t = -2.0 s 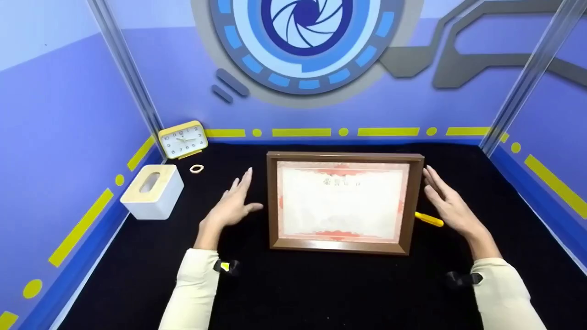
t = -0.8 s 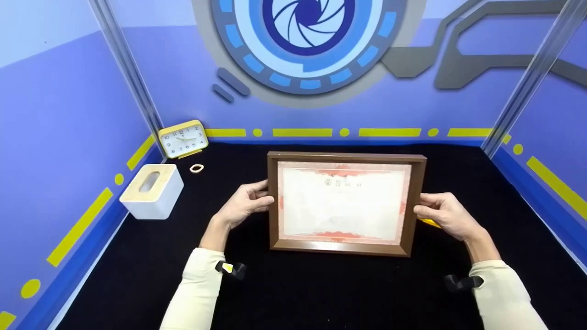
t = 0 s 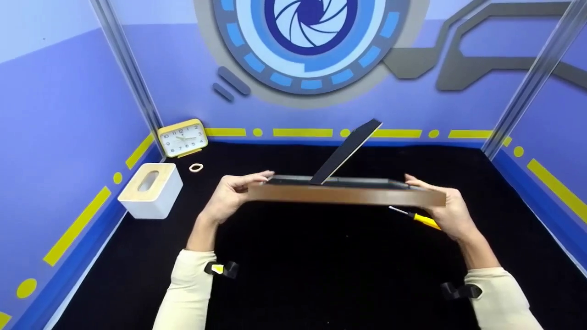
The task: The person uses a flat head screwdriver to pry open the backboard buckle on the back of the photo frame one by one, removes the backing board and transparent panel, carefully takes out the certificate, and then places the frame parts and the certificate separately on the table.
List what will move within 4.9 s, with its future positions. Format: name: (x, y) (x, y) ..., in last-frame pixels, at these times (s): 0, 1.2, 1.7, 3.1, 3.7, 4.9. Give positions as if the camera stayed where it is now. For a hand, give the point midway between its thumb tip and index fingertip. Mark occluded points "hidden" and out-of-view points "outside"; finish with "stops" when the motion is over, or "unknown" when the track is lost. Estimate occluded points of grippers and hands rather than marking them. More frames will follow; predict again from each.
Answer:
brown wooden photo frame: (345, 191) (329, 197) (326, 208) stops
left hand: (270, 191) (274, 197) (273, 206) stops
right hand: (411, 194) (390, 205) (382, 217) (379, 218) (379, 217) (420, 213)

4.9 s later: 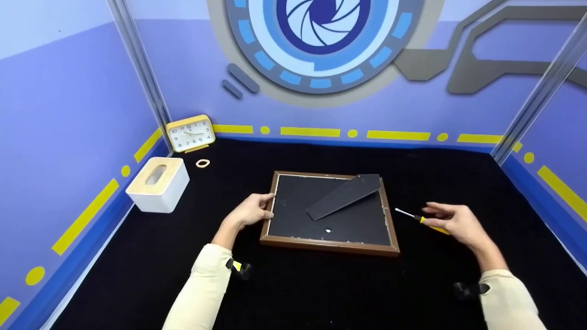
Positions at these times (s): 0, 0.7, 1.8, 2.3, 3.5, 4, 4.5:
yellow-handled flat head screwdriver: (424, 220) (425, 220) (409, 206) (396, 210) (334, 193) (313, 189) (302, 193)
right hand: (427, 217) (434, 228) (418, 210) (406, 215) (341, 198) (319, 194) (310, 199)

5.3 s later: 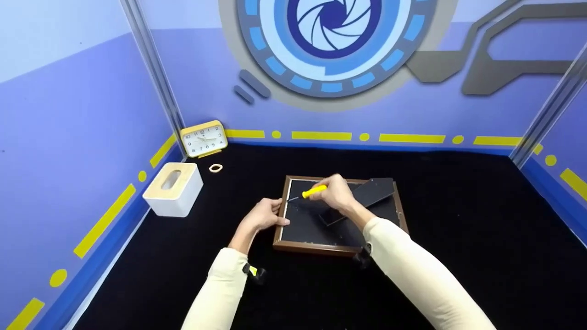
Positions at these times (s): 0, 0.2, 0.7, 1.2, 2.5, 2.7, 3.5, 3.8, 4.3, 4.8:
yellow-handled flat head screwdriver: (307, 193) (302, 188) (289, 184) (293, 186) (338, 191) (365, 189) (411, 208) (403, 212) (406, 223) (408, 221)
right hand: (314, 198) (307, 192) (296, 188) (299, 190) (345, 204) (366, 204) (403, 213) (398, 233) (406, 236) (407, 243)

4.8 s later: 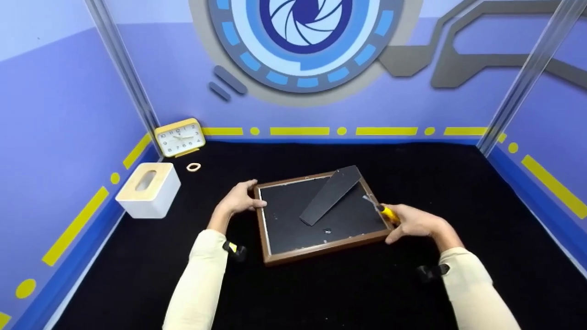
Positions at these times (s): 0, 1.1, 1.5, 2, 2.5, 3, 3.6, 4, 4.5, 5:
yellow-handled flat head screwdriver: (384, 210) (362, 203) (360, 210) (361, 211) (363, 212) (376, 193) (369, 189) (367, 194) (369, 191) (345, 197)
left hand: (264, 196) (280, 226) (280, 220) stops
right hand: (384, 232) (361, 218) (361, 220) (363, 221) (366, 221) (379, 205) (376, 195) (375, 197) (375, 197) (351, 201)

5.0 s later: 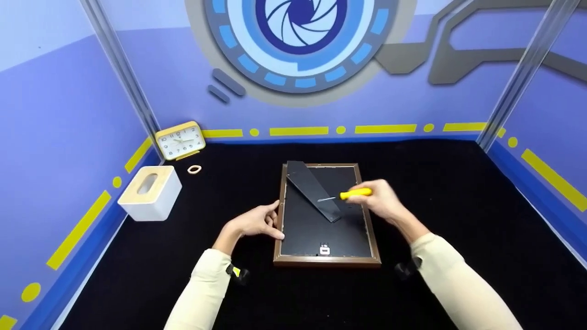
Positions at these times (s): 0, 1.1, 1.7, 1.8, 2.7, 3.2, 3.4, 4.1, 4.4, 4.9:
yellow-handled flat head screwdriver: (345, 195) (312, 194) (311, 195) (312, 195) (310, 194) (309, 193) (307, 192) (296, 185) (291, 184) (285, 184)
right hand: (351, 199) (320, 202) (319, 202) (319, 202) (316, 199) (316, 199) (315, 196) (304, 188) (299, 186) (291, 181)

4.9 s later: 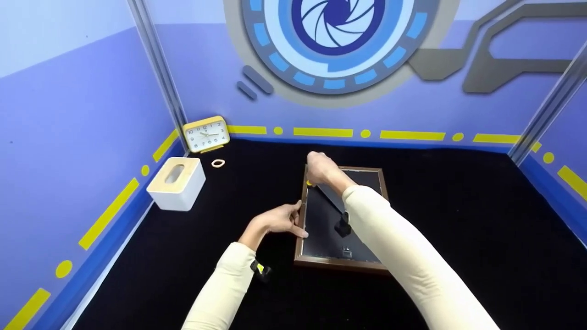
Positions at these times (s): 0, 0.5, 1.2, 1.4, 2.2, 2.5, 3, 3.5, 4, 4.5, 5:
yellow-handled flat head screwdriver: (309, 184) (309, 184) (327, 195) (334, 187) (385, 225) (385, 227) (395, 235) (395, 237) (409, 220) (413, 217) (405, 210)
left hand: (307, 219) (307, 219) (307, 219) (307, 219) (307, 220) (308, 224) (304, 186) (311, 175) (298, 187) (291, 192) (294, 194)
right hand: (316, 181) (317, 180) (341, 199) (342, 201) (393, 245) (394, 249) (401, 252) (403, 249) (412, 236) (414, 230) (409, 225)

